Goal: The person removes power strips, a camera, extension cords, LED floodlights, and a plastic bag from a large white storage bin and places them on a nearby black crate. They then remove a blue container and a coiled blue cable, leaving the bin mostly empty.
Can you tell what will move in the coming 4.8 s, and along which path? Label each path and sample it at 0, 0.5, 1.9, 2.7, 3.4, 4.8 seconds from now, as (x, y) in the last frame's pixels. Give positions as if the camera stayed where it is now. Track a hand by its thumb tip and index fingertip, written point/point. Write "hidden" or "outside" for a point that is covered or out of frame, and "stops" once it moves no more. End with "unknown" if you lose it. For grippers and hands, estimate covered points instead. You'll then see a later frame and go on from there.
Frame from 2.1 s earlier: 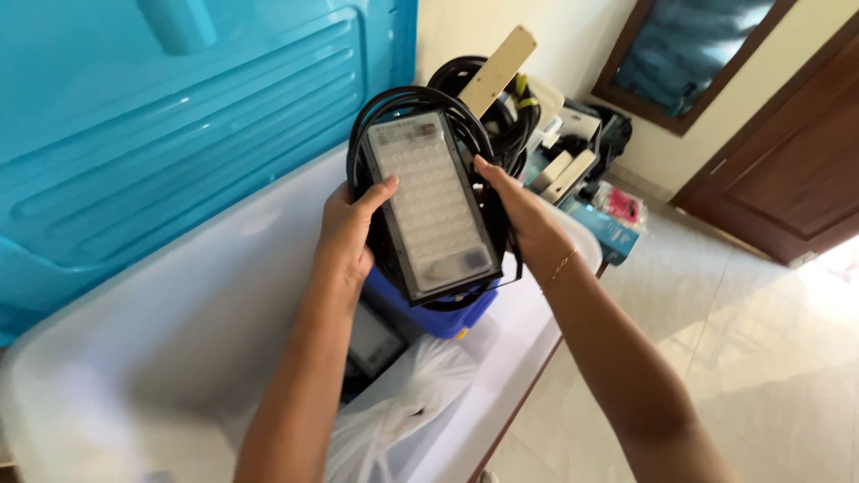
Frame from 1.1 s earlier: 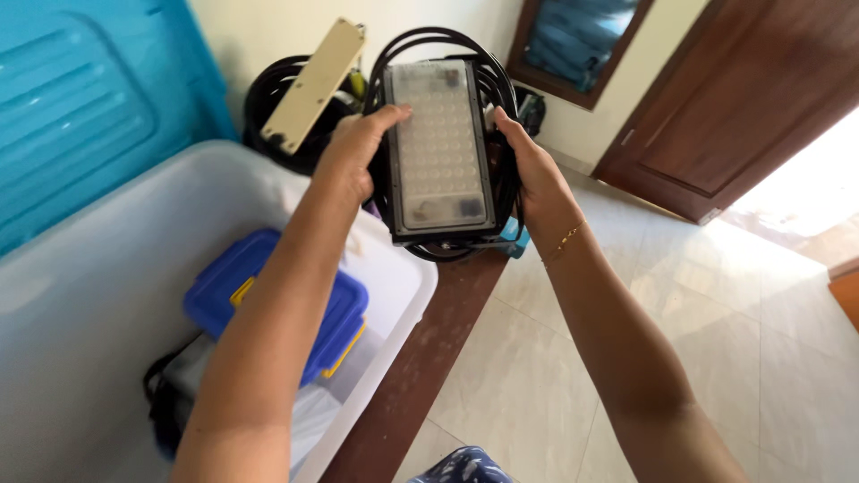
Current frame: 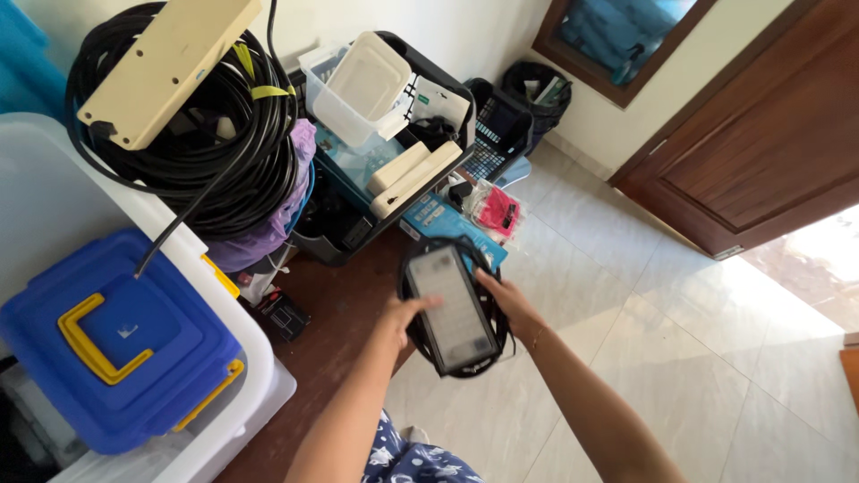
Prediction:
LED floodlight with coiled black cord: (452, 307) (408, 295) (415, 292) (415, 292) (415, 292) hidden
left hand: (440, 301)/(427, 286) (400, 292)/(387, 284) (408, 263)/(367, 262) (391, 280)/(346, 255) (65, 466)/(47, 376) outside
right hand: (479, 272)/(467, 283) (423, 258)/(427, 267) (415, 264)/(429, 239) (376, 293)/(408, 258) outside/(110, 421) outside/(18, 387)

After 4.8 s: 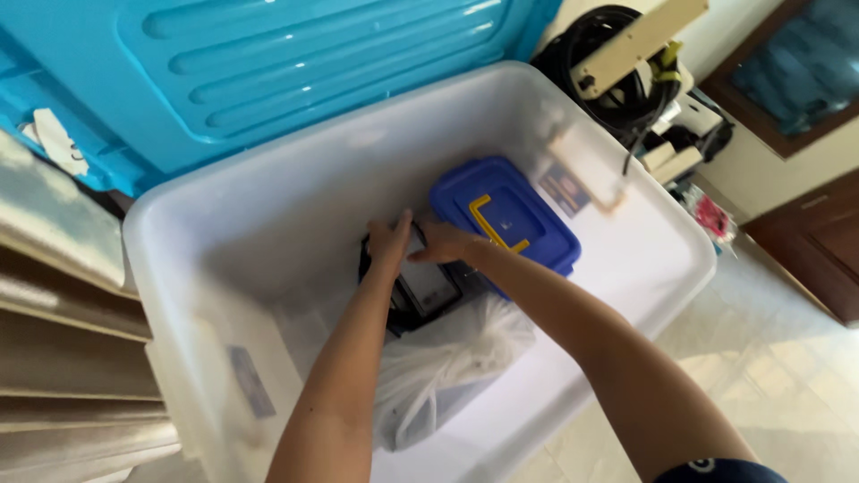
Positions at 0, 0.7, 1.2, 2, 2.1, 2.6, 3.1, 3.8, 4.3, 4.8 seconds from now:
LED floodlight with black cord and cream plug: (425, 283) (416, 251) (410, 252) (403, 242) (410, 228) (492, 155) (543, 143) (527, 183) (522, 206) (530, 165)
coiled blue cable: hidden hidden hidden hidden hidden (509, 25) (570, 77) (582, 86) (393, 149) (379, 287)
left hand: (410, 211)/(380, 218) (401, 280)/(368, 271) (393, 266)/(351, 273) (403, 214)/(391, 223) (416, 201)/(398, 206) (502, 136)/(472, 89) (550, 167)/(513, 128) (523, 138)/(523, 136) (353, 115)/(354, 115) (380, 237)/(376, 251)
right hand: (412, 261)/(422, 226) (417, 296)/(446, 240) (409, 294)/(436, 237) (401, 259)/(414, 253) (396, 247)/(404, 240) (493, 179)/(447, 169) (555, 160)/(531, 139) (559, 155)/(542, 146) (600, 155)/(581, 167) (651, 129)/(616, 148)

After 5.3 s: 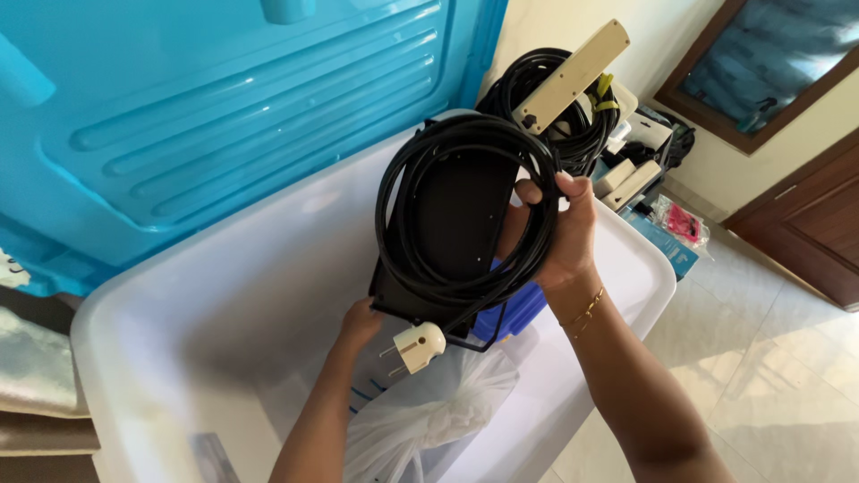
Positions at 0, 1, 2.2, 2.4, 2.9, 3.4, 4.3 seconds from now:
LED floodlight with black cord and cream plug: (456, 225) (464, 204) (438, 215) (443, 216) (442, 216) (400, 282) (413, 293)
coiled blue cable: (365, 380) (338, 367) stops
left hand: (385, 308)/(384, 301) (503, 275)/(473, 209) (397, 256)/(373, 234) (400, 256)/(378, 231) (395, 249)/(409, 233) (365, 291)/(403, 262) (396, 278)/(422, 256)
right hand: (567, 177)/(539, 204) (566, 183)/(533, 204) (492, 202)/(467, 198) (489, 200)/(472, 199) (502, 192)/(479, 189) (510, 192)/(488, 229) (471, 261)/(455, 254)

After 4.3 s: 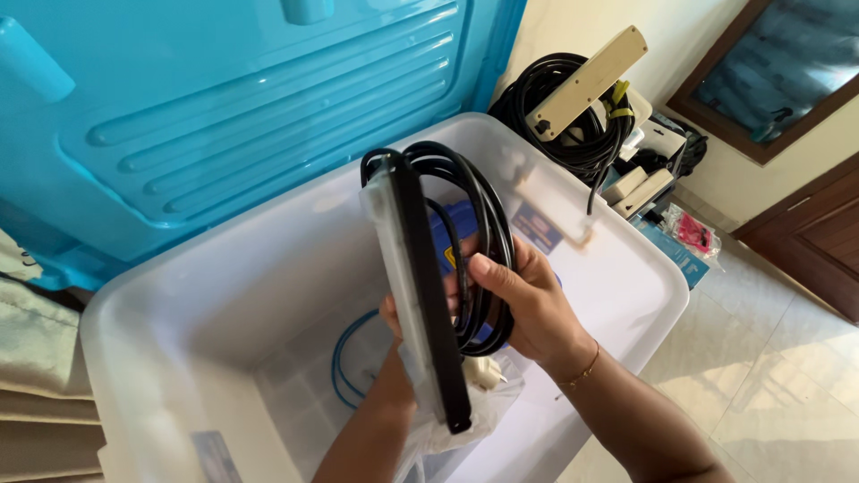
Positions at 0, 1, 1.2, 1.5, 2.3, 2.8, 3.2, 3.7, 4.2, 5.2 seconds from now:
LED floodlight with black cord and cream plug: (421, 291) (389, 319) (373, 325) (373, 330) (365, 314) (361, 314) (341, 306) (348, 199) (419, 209) (458, 203)
left hand: (404, 275)/(430, 254) (398, 297)/(412, 263) (393, 300)/(402, 265) (387, 293)/(399, 265) (385, 293)/(396, 262) (389, 295)/(400, 261) (374, 277)/(380, 249) (342, 238)/(366, 210) (386, 236)/(404, 227) (436, 248)/(415, 228)
right hand: (481, 261)/(465, 253) (460, 294)/(469, 273) (497, 264)/(475, 273) (490, 286)/(476, 266) (477, 282)/(467, 260) (495, 277)/(470, 261) (503, 251)/(476, 238) (527, 367)/(431, 304) (502, 386)/(469, 288) (583, 191)/(560, 171)

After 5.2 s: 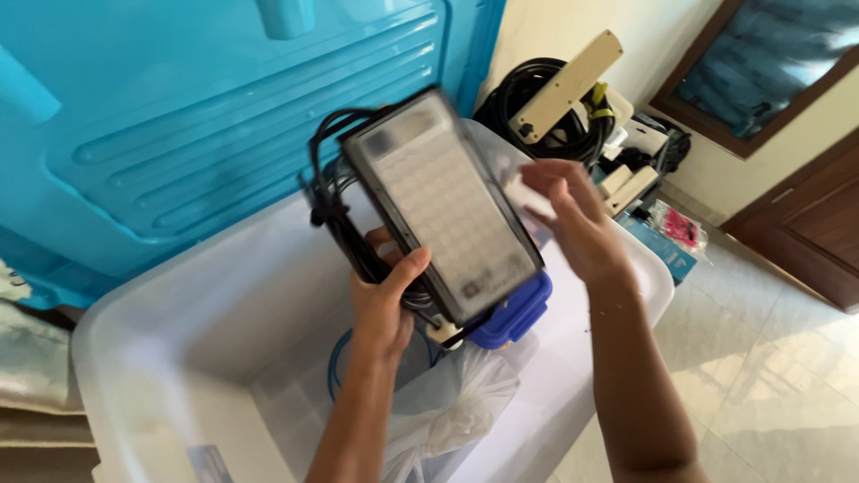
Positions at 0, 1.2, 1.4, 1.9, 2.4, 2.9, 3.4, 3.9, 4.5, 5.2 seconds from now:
LED floodlight with black cord and cream plug: (442, 209) (547, 255) (624, 253) (790, 218) (719, 235) (653, 252) (637, 249) (627, 252) (639, 239) (646, 259)
left hand: (421, 255)/(400, 236) (529, 246)/(503, 225) (621, 249)/(571, 216) (824, 209)/(739, 185) (738, 230)/(682, 221) (663, 246)/(628, 244) (652, 245)/(619, 251) (647, 243)/(615, 247) (664, 213)/(621, 215) (743, 180)/(685, 177)
right hand: (565, 193)/(543, 175) (597, 243)/(564, 242) (692, 248)/(652, 244) outside/(821, 209) (768, 213)/(744, 217) (686, 218)/(680, 232) (663, 212)/(657, 220) (650, 216)/(645, 216) (651, 210)/(652, 195) (741, 192)/(739, 176)

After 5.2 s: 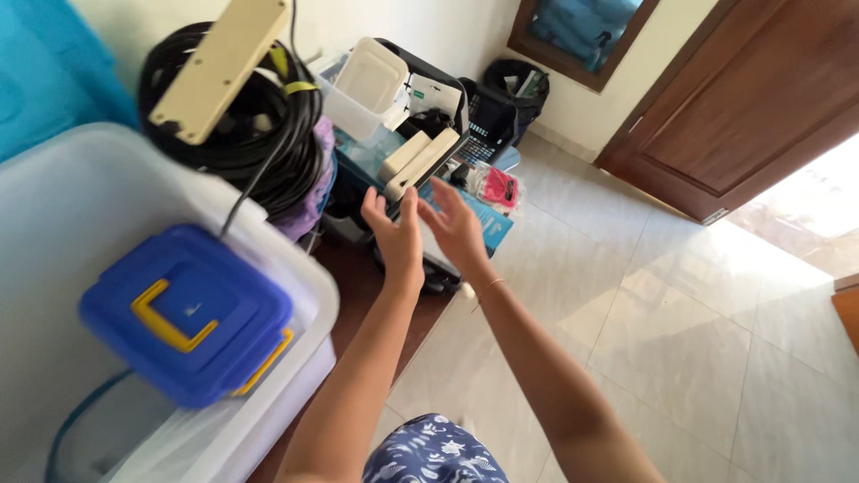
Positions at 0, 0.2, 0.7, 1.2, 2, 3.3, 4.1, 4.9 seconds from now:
coiled blue cable: (94, 416) (94, 416) (94, 416) (94, 416) (147, 428) (58, 359) outside (79, 176)
left hand: (409, 192)/(374, 189) (376, 218)/(337, 201) (66, 413)/(42, 346) outside (95, 376)/(105, 379) outside outside outside
right hand: (418, 205)/(434, 179) (388, 232)/(407, 197) (143, 414)/(197, 326) outside (115, 423)/(116, 387) (43, 333)/(65, 333) outside (200, 248)/(213, 220)

